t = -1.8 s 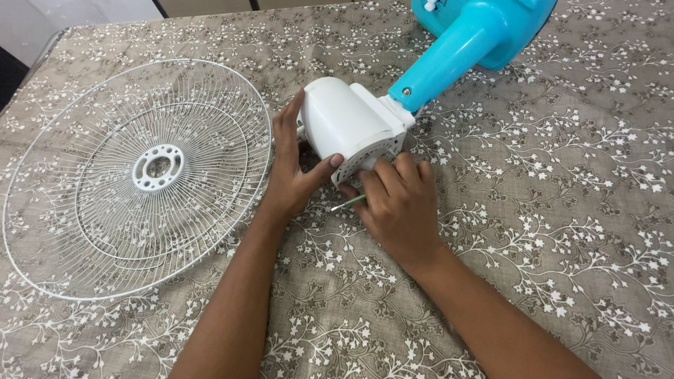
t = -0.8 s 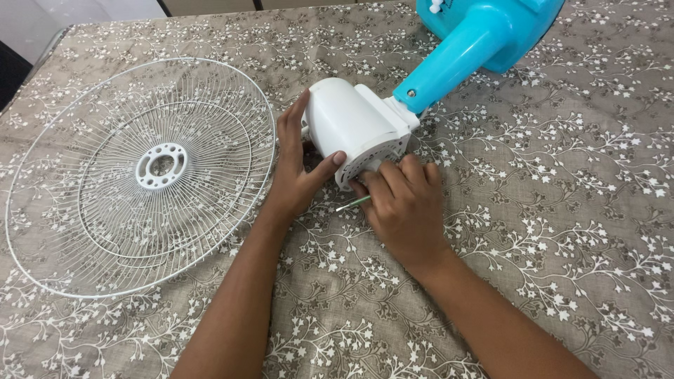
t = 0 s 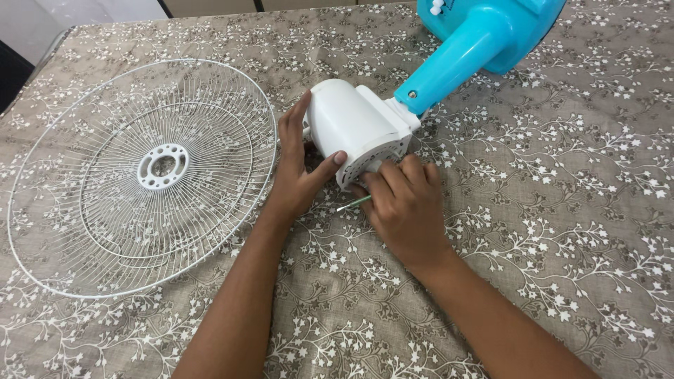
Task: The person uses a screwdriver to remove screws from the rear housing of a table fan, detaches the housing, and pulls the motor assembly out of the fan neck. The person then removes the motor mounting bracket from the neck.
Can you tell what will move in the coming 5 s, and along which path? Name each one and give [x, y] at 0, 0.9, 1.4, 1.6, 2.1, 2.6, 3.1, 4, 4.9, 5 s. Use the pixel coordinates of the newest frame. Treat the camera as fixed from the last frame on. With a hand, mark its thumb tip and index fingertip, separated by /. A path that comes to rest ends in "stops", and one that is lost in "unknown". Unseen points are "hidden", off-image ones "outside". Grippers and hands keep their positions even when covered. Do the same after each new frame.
green screwdriver: [361, 200] [367, 204] [583, 199] outside [663, 195] [667, 203] outside outside [411, 185] [408, 184]
left hand: [346, 157]/[306, 92] [357, 177]/[308, 95] [354, 172]/[308, 89] [351, 172]/[308, 90] [351, 171]/[309, 88] [352, 168]/[310, 91] [354, 167]/[315, 89] [352, 170]/[309, 91] [357, 173]/[305, 92] [357, 171]/[305, 92]
right hand: [356, 190]/[371, 178] [357, 207]/[373, 178] [555, 197]/[559, 189] [668, 195]/[668, 197] [633, 187]/[645, 180] [637, 196]/[634, 181] [648, 184]/[654, 180] [665, 170]/outside [402, 189]/[394, 179] [401, 189]/[394, 177]

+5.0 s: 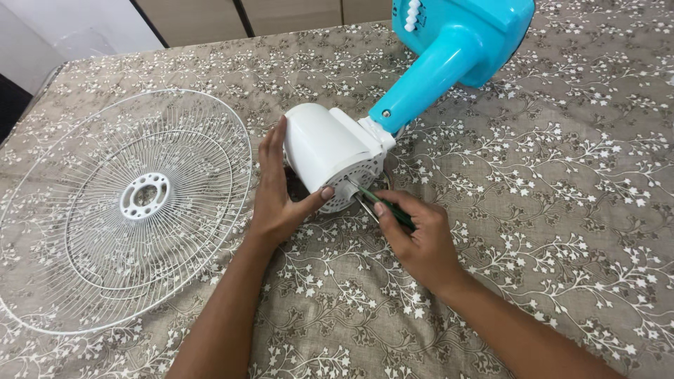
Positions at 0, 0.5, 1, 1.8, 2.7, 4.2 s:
green screwdriver: [385, 206] [372, 195] [388, 210] [372, 142] [370, 143] [358, 134]
blue table fan body with white motor housing: [402, 103] [403, 103] [402, 105] [422, 76] [427, 78] [406, 97]
right hand: [378, 212]/[372, 199] [384, 211]/[375, 188] [378, 215]/[381, 200] [355, 170]/[346, 156] [363, 167]/[361, 155] [346, 143]/[354, 146]

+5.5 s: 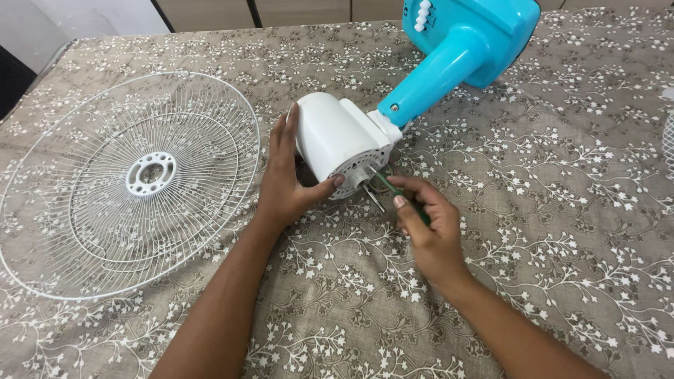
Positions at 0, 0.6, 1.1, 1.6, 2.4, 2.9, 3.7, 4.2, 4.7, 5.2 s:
green screwdriver: [402, 197] [390, 196] [392, 197] [391, 196] [382, 186] [384, 187] [376, 183] [394, 192] [367, 114] [389, 136]
right hand: [395, 203]/[388, 184] [387, 202]/[379, 185] [383, 204]/[376, 183] [382, 201]/[376, 183] [383, 198]/[383, 182] [382, 195]/[381, 180] [377, 193]/[382, 180] [376, 190]/[386, 183] [340, 122]/[363, 134] [362, 141]/[372, 144]

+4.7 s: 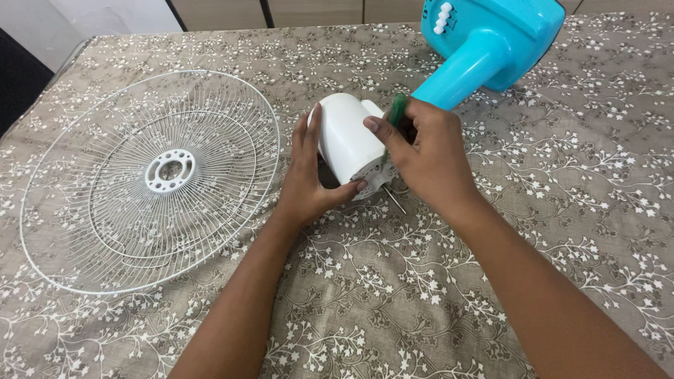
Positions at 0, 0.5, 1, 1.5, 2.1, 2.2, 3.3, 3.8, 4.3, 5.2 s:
green screwdriver: [394, 118] [417, 141] [410, 142] [417, 119] [420, 207] [422, 208] [415, 194] [414, 195] [383, 178] [410, 181]
right hand: [367, 125]/[388, 137] [389, 145]/[399, 148] [385, 152]/[392, 149] [397, 114]/[399, 141] [410, 209]/[413, 188] [408, 204]/[407, 191] [399, 190]/[398, 179] [400, 191]/[397, 180] [401, 200]/[389, 180] [393, 184]/[400, 173]

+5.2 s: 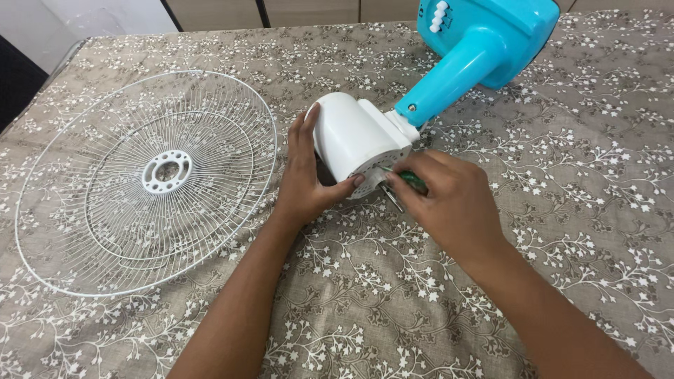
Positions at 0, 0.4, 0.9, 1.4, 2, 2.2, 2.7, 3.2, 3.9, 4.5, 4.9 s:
green screwdriver: [409, 180] [409, 145] [398, 126] [411, 183] [383, 121] [405, 129] [358, 236] [351, 213] [362, 235] [611, 212] outside
left hand: [360, 183]/[314, 106] [359, 182]/[313, 105] [359, 182]/[312, 105] [360, 181]/[313, 106] [360, 184]/[315, 106] [361, 185]/[315, 106] [359, 174]/[314, 109] [353, 161]/[319, 117] [354, 159]/[318, 116] [379, 188]/[361, 142] [392, 203]/[385, 184]
right hand: [391, 183]/[398, 172] [385, 156]/[393, 144] [377, 131]/[390, 138] [400, 190]/[403, 167] [363, 121]/[382, 137] [389, 123]/[402, 142] [356, 244]/[360, 211] [353, 221]/[360, 194] [375, 237]/[369, 222] [576, 208]/[577, 199] [661, 198]/[658, 193]

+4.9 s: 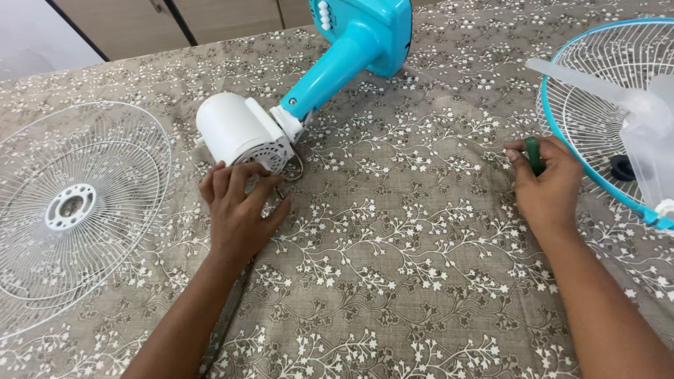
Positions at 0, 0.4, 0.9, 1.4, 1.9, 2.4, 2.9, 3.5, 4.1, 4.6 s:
green screwdriver: [534, 157] [519, 162] [519, 165] [534, 158] [521, 158] [511, 178] [346, 166] [307, 159] [311, 151] [315, 153]
left hand: [289, 200]/[276, 183] [289, 198]/[278, 183] [292, 201]/[278, 184] [290, 200]/[278, 184] [289, 200]/[279, 185] [270, 199]/[261, 175] [232, 167]/[212, 160] [254, 173]/[236, 172] [253, 177]/[240, 182] [242, 203]/[240, 183]
right hand: [513, 154]/[510, 149] [523, 171]/[520, 163] [518, 175]/[519, 165] [512, 160]/[521, 157] [504, 161]/[516, 152] [486, 160]/[484, 160] [323, 172]/[322, 161] [285, 161]/[295, 146] [285, 155]/[289, 134] [295, 160]/[298, 142]

